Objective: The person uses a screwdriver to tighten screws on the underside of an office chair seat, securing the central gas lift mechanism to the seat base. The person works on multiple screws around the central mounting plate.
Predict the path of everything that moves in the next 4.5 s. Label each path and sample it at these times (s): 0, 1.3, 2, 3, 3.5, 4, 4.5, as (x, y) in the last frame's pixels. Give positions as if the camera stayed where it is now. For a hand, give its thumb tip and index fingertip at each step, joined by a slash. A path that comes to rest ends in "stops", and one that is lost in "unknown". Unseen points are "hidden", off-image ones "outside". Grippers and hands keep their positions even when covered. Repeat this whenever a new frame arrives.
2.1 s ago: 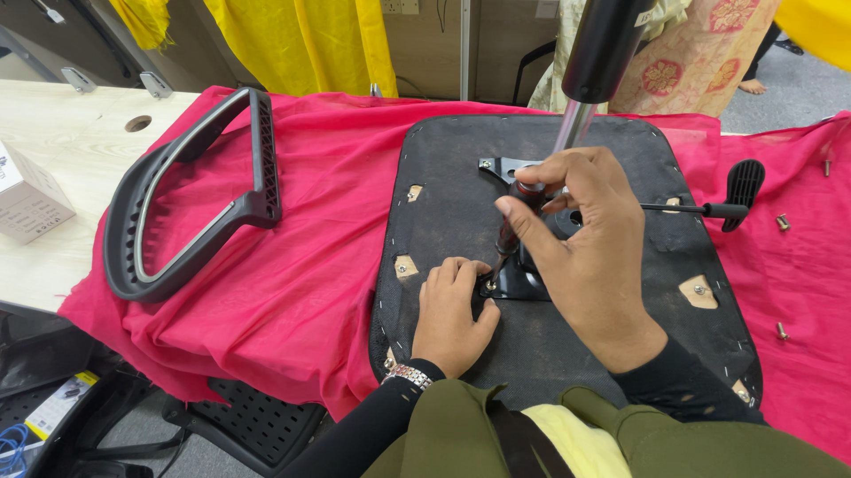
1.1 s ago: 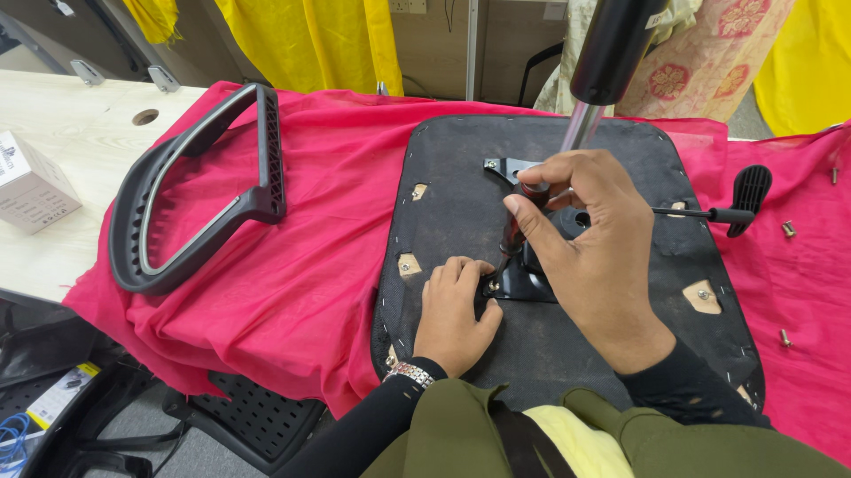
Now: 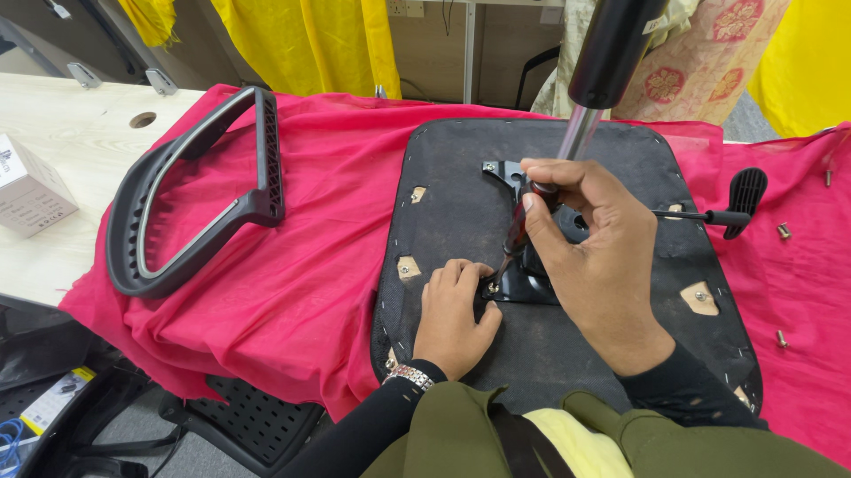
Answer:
right hand: (526, 195)/(532, 170) (547, 211)/(560, 182) (543, 202)/(560, 182) (534, 201)/(545, 178) (530, 202)/(541, 177) stops

